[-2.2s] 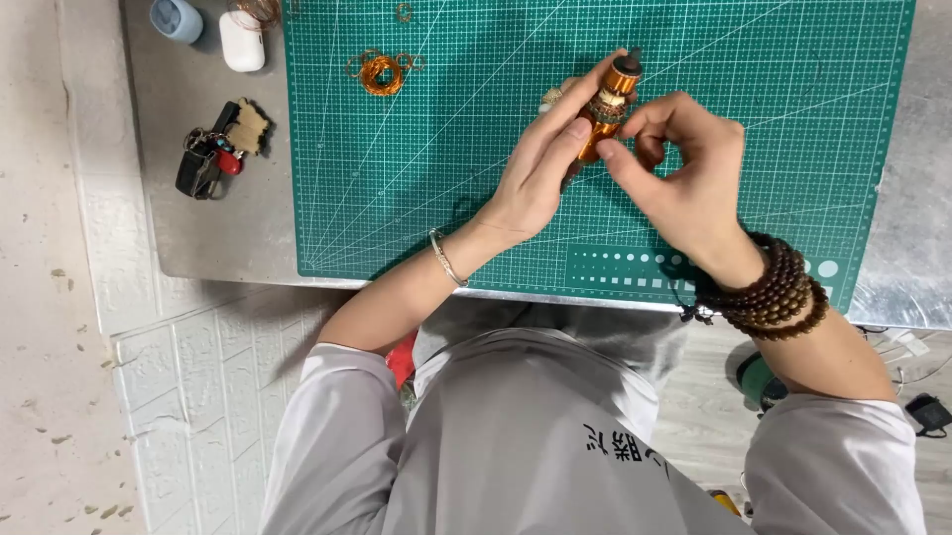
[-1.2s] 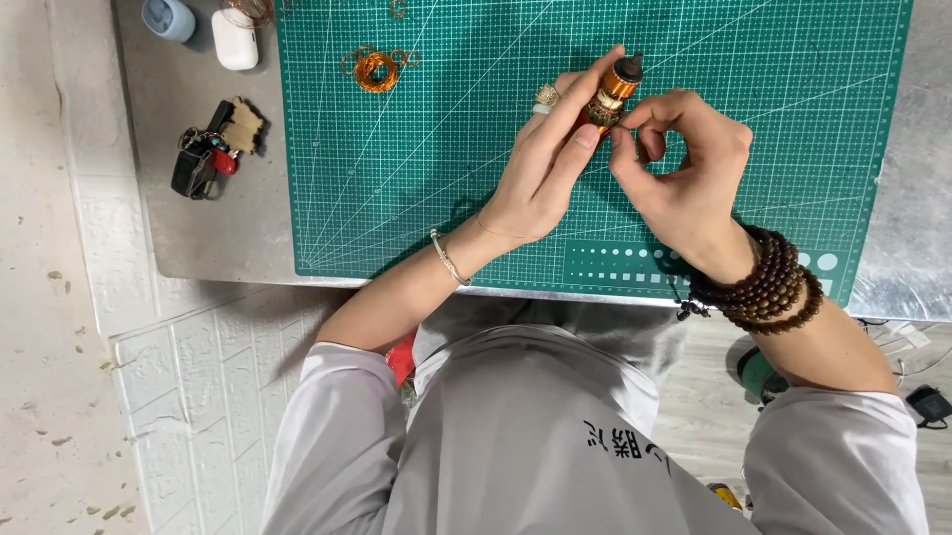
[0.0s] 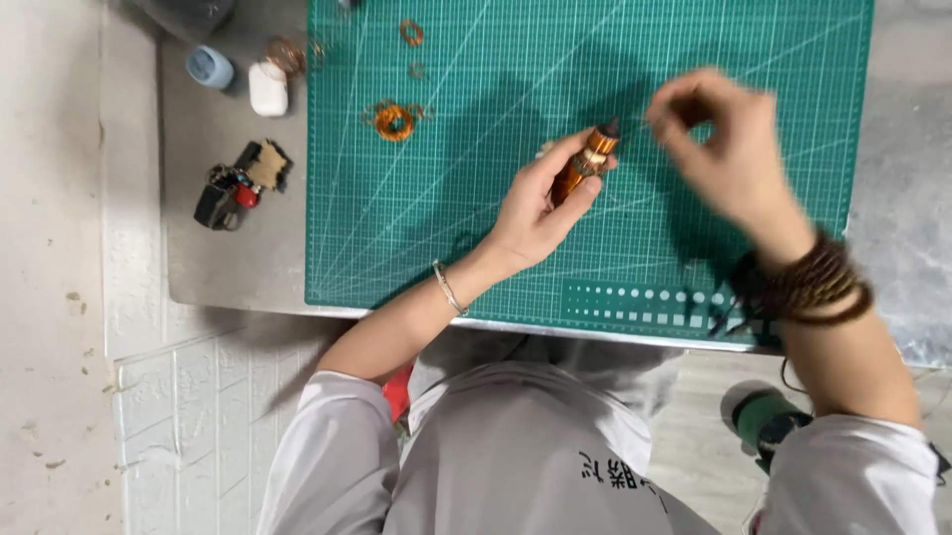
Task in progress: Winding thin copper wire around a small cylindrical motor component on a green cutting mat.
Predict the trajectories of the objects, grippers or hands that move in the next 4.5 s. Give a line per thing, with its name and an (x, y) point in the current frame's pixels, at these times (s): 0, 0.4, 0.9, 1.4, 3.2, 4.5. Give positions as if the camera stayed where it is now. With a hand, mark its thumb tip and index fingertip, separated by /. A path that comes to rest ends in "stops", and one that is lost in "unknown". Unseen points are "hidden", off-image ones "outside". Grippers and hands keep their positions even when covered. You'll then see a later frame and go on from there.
copper-wound cylindrical motor component: (586, 162) (584, 159) (581, 162) (581, 161) (565, 150) (562, 152)
left hand: (597, 179)/(604, 131) (593, 181)/(608, 134) (589, 179)/(606, 135) (586, 175)/(603, 133) (566, 162)/(583, 117) (573, 167)/(587, 120)

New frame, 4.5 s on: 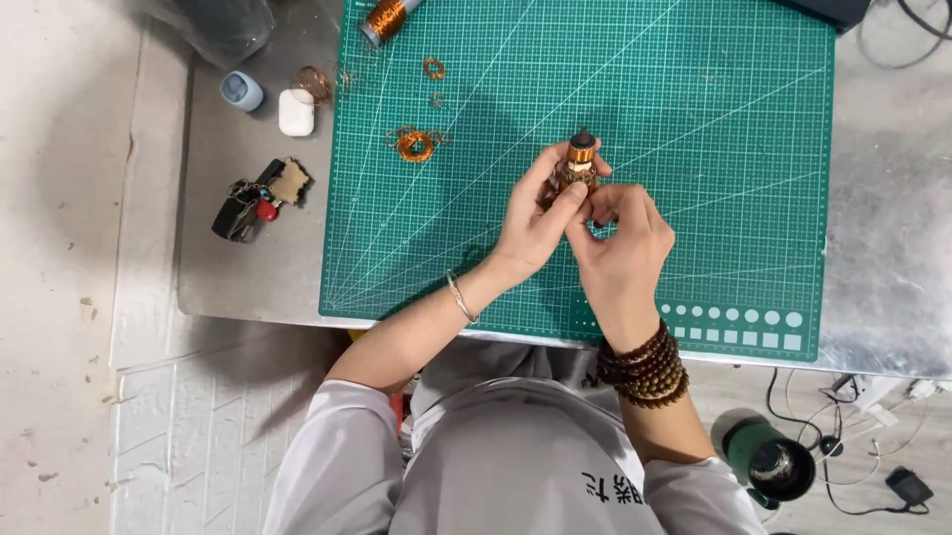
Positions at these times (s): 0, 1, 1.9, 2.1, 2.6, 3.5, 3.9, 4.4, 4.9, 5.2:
copper-wound cylindrical motor component: (576, 172) (593, 173) (590, 180) (589, 181) (587, 178) (580, 177) (586, 175) (598, 185) (603, 191) (605, 196)
left hand: (586, 187)/(599, 145) (601, 187)/(616, 142) (593, 190)/(614, 153) (588, 191)/(613, 154) (590, 185)/(611, 154) (582, 190)/(598, 150) (586, 187)/(603, 147) (591, 193)/(616, 156) (594, 193)/(617, 160) (598, 197)/(625, 169)
right hand: (593, 197)/(592, 210) (608, 192)/(608, 191) (603, 199)/(601, 213) (601, 201)/(599, 215) (596, 193)/(597, 213) (582, 212)/(578, 209) (600, 218)/(597, 213) (599, 208)/(604, 215) (605, 208)/(614, 211) (611, 205)/(620, 214)

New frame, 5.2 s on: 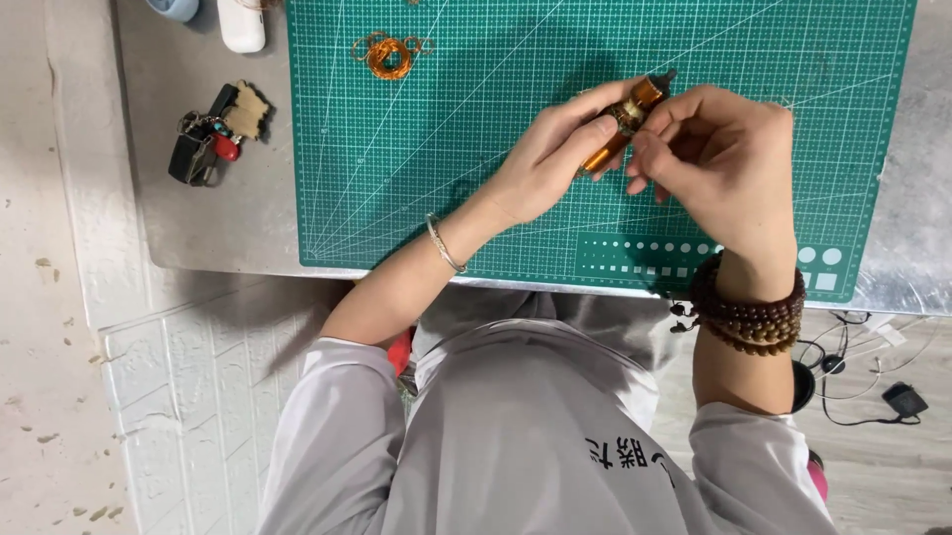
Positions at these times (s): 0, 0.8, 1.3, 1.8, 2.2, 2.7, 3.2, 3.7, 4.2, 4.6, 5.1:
right hand: (632, 132)/(643, 143) (641, 138)/(645, 140) (643, 130)/(644, 136) (629, 119)/(638, 126) (630, 108)/(634, 113) (623, 122)/(636, 128) (637, 120)/(643, 113) (633, 120)/(635, 125) (631, 105)/(642, 115) (623, 114)/(629, 116) (628, 120)/(628, 109)

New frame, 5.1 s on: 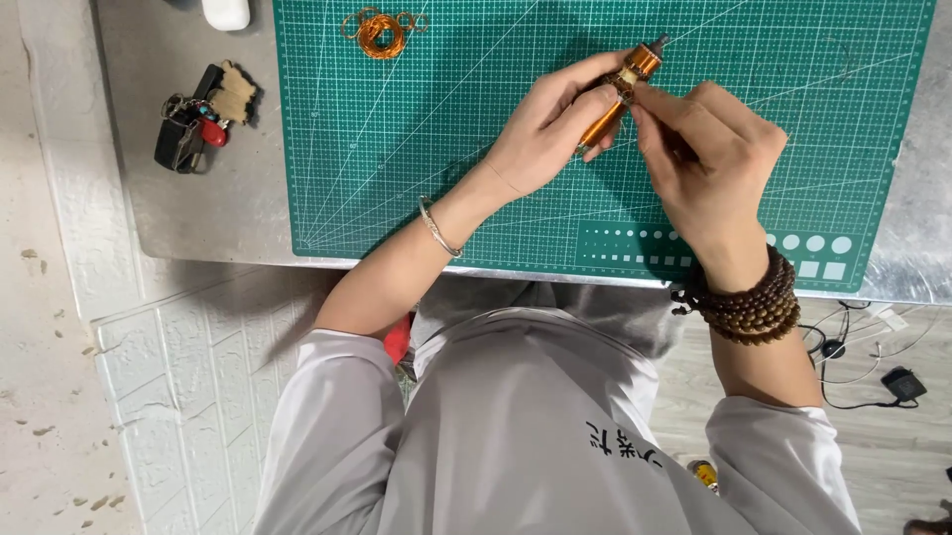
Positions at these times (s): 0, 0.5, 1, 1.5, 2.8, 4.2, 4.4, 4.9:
copper-wound cylindrical motor component: (620, 89) (622, 90) (619, 88) (620, 89) (626, 126) (630, 120) stops
left hand: (619, 87)/(655, 52) (620, 94)/(655, 55) (619, 94)/(650, 49) (618, 91)/(650, 54) (632, 117)/(671, 103) (631, 117)/(672, 91) (629, 118)/(668, 94) (632, 117)/(665, 86)
right hand: (635, 102)/(636, 90) (633, 101)/(637, 102) (632, 96)/(636, 107) (635, 104)/(639, 85) (653, 125)/(638, 111) (642, 133)/(653, 124) (640, 127)/(647, 128) (643, 122)/(646, 120)

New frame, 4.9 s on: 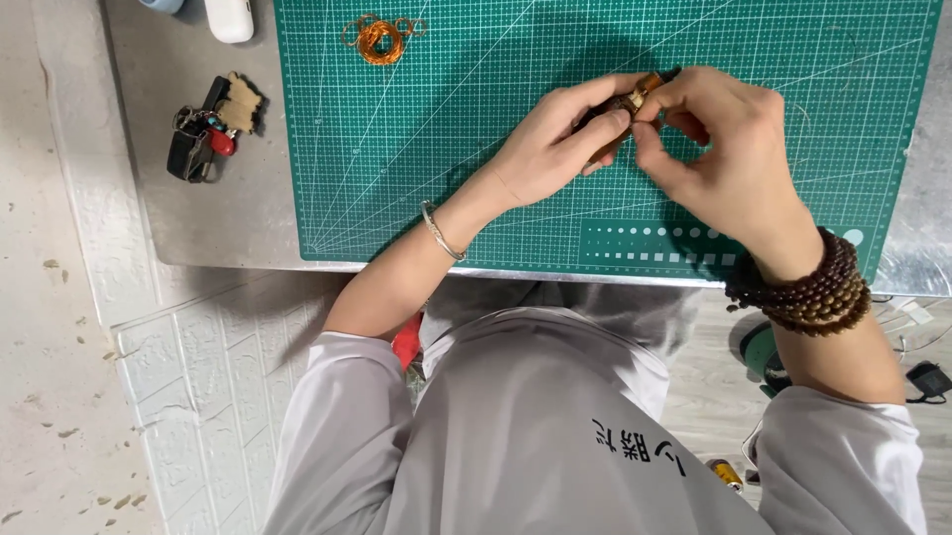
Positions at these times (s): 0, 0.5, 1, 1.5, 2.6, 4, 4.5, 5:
copper-wound cylindrical motor component: (623, 111) (626, 106) (623, 100) (630, 126) (630, 109) (629, 105) (635, 118) (649, 124)
left hand: (629, 114)/(663, 81) (627, 109)/(663, 75) (625, 103)/(657, 59) (636, 125)/(677, 109) (633, 113)/(668, 72) (631, 110)/(666, 68) (628, 149)/(672, 67) (628, 155)/(675, 74)
right hand: (641, 118)/(645, 117) (642, 144)/(641, 113) (610, 178)/(630, 114) (650, 140)/(642, 128) (653, 140)/(654, 121) (640, 138)/(638, 125) (637, 137)/(649, 117) (654, 145)/(669, 128)

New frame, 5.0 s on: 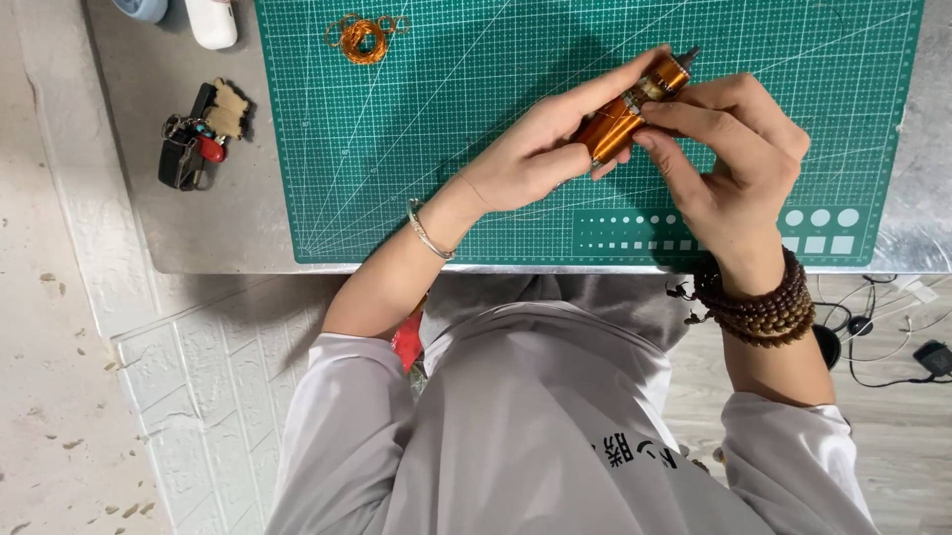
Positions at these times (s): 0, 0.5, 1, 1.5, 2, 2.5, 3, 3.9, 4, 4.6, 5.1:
copper-wound cylindrical motor component: (632, 106) (634, 106) (636, 104) (634, 103) (633, 103) (630, 103) (631, 98) (637, 112) (634, 113) (635, 124) (632, 127)
left hand: (612, 138)/(655, 53) (614, 139)/(658, 56) (617, 140)/(660, 54) (591, 159)/(663, 44) (593, 161)/(658, 57) (594, 165)/(662, 47) (588, 158)/(654, 42) (613, 147)/(665, 60) (614, 144)/(666, 63) (615, 153)/(677, 78) (608, 153)/(675, 75)
right hand: (638, 126)/(652, 109) (659, 119)/(660, 118) (657, 116)/(659, 115) (651, 119)/(650, 111) (651, 119)/(652, 111) (655, 122)/(650, 116) (659, 119)/(646, 115) (660, 131)/(666, 129) (659, 140)/(663, 135) (663, 153)/(659, 138) (656, 155)/(660, 120)

